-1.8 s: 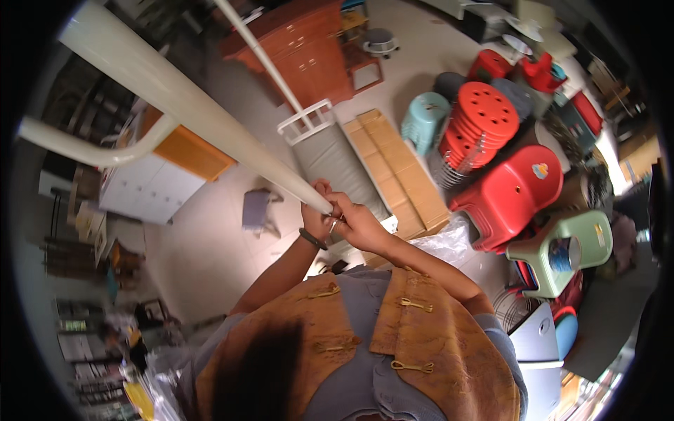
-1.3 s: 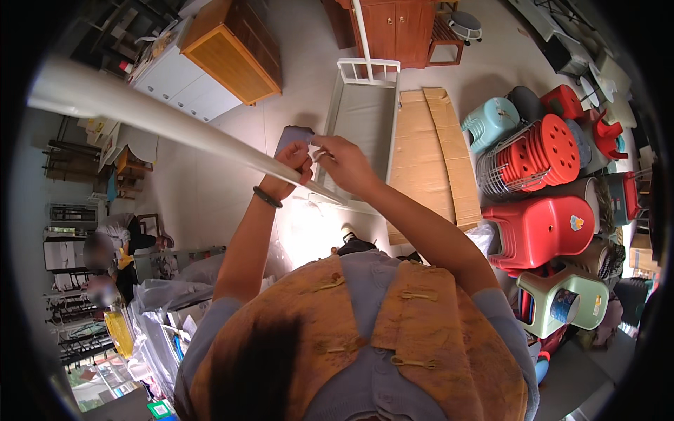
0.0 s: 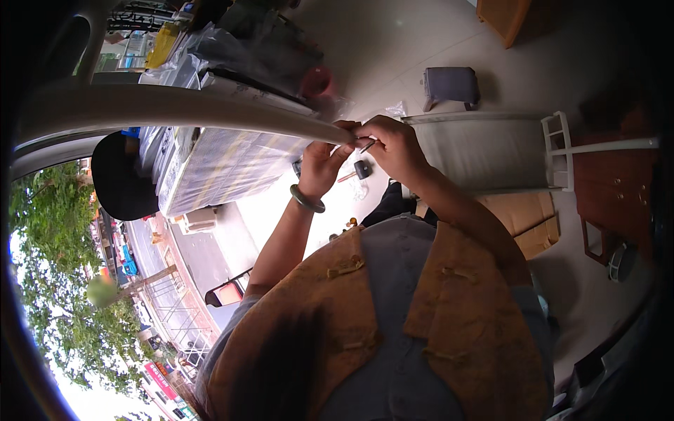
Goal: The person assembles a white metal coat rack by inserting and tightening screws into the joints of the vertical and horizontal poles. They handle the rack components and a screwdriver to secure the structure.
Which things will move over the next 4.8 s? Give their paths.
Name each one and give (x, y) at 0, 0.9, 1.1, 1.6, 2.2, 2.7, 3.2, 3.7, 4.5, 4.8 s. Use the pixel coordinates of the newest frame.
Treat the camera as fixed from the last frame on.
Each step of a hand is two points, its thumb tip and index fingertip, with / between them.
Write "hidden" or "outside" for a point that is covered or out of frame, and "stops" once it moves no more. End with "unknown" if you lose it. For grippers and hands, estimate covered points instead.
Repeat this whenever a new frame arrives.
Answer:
silver L-shaped hex key: (366, 146) (363, 151) (362, 152) (365, 144) (361, 146) (362, 144) (363, 133) (358, 142) (362, 136) (364, 135)

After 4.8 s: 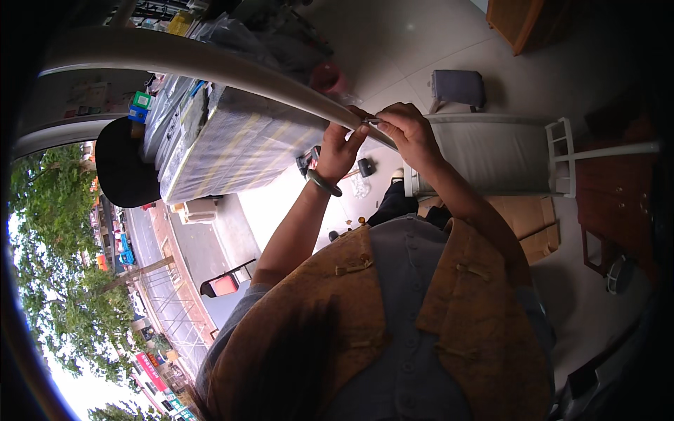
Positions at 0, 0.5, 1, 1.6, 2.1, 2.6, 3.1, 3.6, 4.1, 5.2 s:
silver L-shaped hex key: (374, 121) (388, 146) (386, 123) (384, 107) (395, 123) (391, 140) (389, 107) (395, 137) (381, 104) (382, 103)
left hand: (367, 128)/(365, 118) (371, 127)/(369, 117) (380, 125)/(376, 118) (381, 122)/(380, 115) (381, 127)/(379, 123) (382, 124)/(381, 117) (382, 122)/(380, 117) (380, 124)/(379, 120) (381, 125)/(380, 117) (384, 128)/(378, 117)
right hand: (381, 125)/(379, 115) (377, 123)/(378, 126) (394, 139)/(384, 121) (371, 85)/(374, 92) (395, 128)/(393, 123) (393, 157)/(401, 147) (375, 88)/(381, 93) (393, 156)/(393, 163) (364, 87)/(376, 85) (364, 81)/(371, 79)

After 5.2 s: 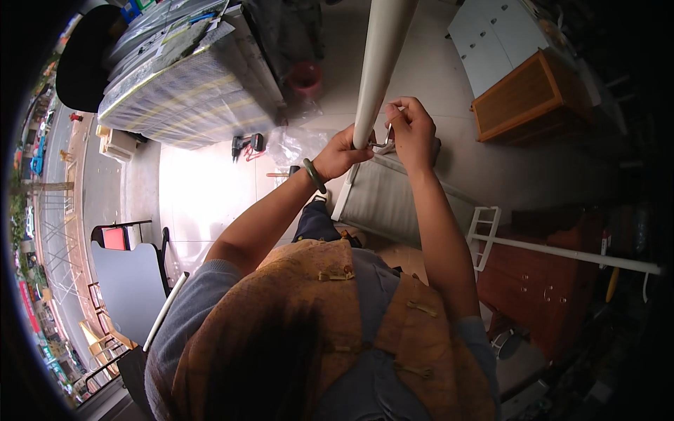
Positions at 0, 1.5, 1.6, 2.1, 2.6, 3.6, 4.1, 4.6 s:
silver L-shaped hex key: (388, 136) (375, 169) (376, 168) (380, 143) (379, 164) (378, 146) (378, 147) (370, 181)
right hand: (386, 109)/(390, 111) (371, 182)/(363, 186) (368, 188)/(368, 188) (381, 122)/(377, 133) (376, 177)/(384, 169) (375, 149)/(380, 135) (374, 150)/(380, 141) (378, 152)/(368, 172)

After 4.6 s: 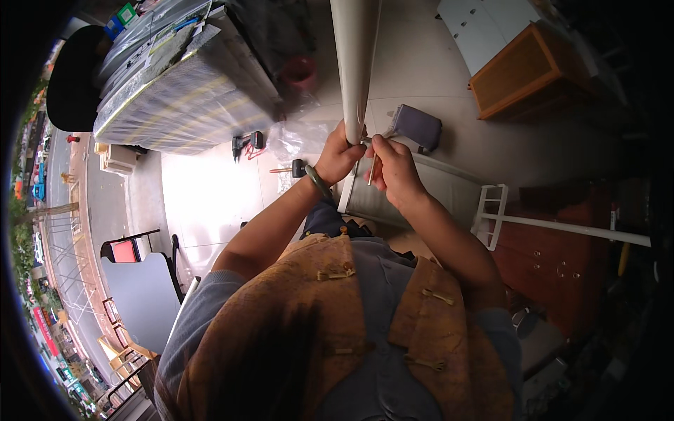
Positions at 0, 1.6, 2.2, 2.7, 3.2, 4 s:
white metal crossbar: (181, 307) (181, 307) (180, 311) (174, 302) (250, 259) (299, 254)
silver L-shaped hex key: (373, 166) (326, 299) hidden hidden hidden hidden
left hand: (362, 149)/(363, 137) (364, 272)/(363, 260) (325, 340)/(326, 328) (323, 315)/(330, 316) (248, 256)/(256, 251) (330, 190)/(334, 192)
right hand: (378, 136)/(370, 157) (324, 303)/(328, 296) (195, 292)/(180, 279) (201, 275)/(200, 270) (259, 219)/(257, 216) (320, 202)/(315, 199)

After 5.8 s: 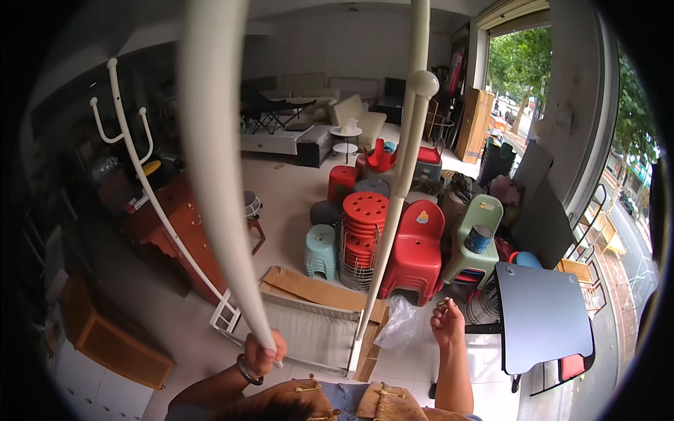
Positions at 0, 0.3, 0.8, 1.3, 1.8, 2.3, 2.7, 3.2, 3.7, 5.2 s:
white metal crossbar: (216, 179) (185, 139) (217, 136) (219, 108) (266, 56) (243, 49) (252, 37) (248, 28) (244, 35) (249, 22)
silver L-shaped hex key: (445, 305) (419, 252) (461, 157) (472, 117) (491, 116) (509, 115) (501, 85) (462, 43) (459, 43) hidden
small dark screw: hidden hidden hidden (476, 104) (489, 110) (489, 105) (463, 68) (421, 22) (419, 22) hidden
left hand: (272, 348)/(279, 351) (241, 286)/(258, 271) (221, 136)/(238, 139) (195, 100)/(211, 101) (229, 47)/(248, 48) (213, 48)/(234, 44) (227, 28)/(237, 34) (211, 22)/(230, 29) (208, 24)/(225, 36) (217, 10)/(233, 20)
right hand: (450, 301)/(447, 302) (425, 240)/(422, 242) (465, 146)/(465, 153) (484, 106)/(475, 94) (503, 102)/(495, 90) (500, 103)/(495, 92) (486, 67)/(482, 56) (438, 24)/(442, 24) (433, 24)/(436, 26) (419, 12)/(422, 32)

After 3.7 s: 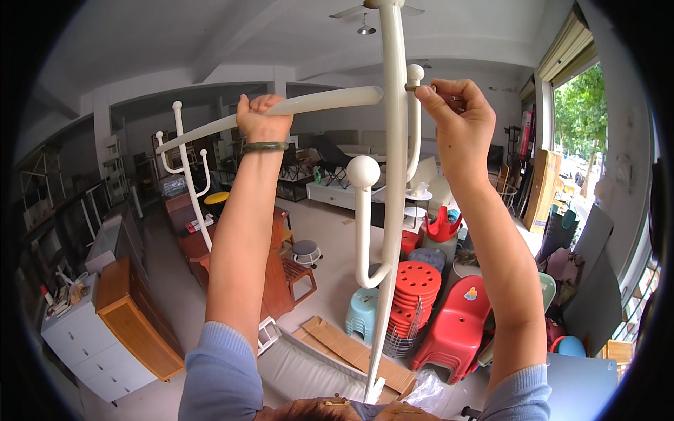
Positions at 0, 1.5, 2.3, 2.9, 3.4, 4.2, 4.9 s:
white metal crossbar: (272, 108) (276, 96) (282, 97) (277, 98) (280, 101) (280, 109) (283, 102)
left hand: (242, 97)/(253, 110) (248, 84)/(259, 96) (254, 85)/(264, 97) (259, 84)/(273, 93) (262, 87)/(275, 96) (258, 97)/(266, 106) (260, 89)/(267, 103)
right hand: (422, 88)/(430, 88) (405, 77)/(419, 99) (403, 79)/(417, 98) (415, 79)/(419, 94) (414, 78)/(420, 96) (423, 156)/(434, 166) (432, 91)/(424, 95)

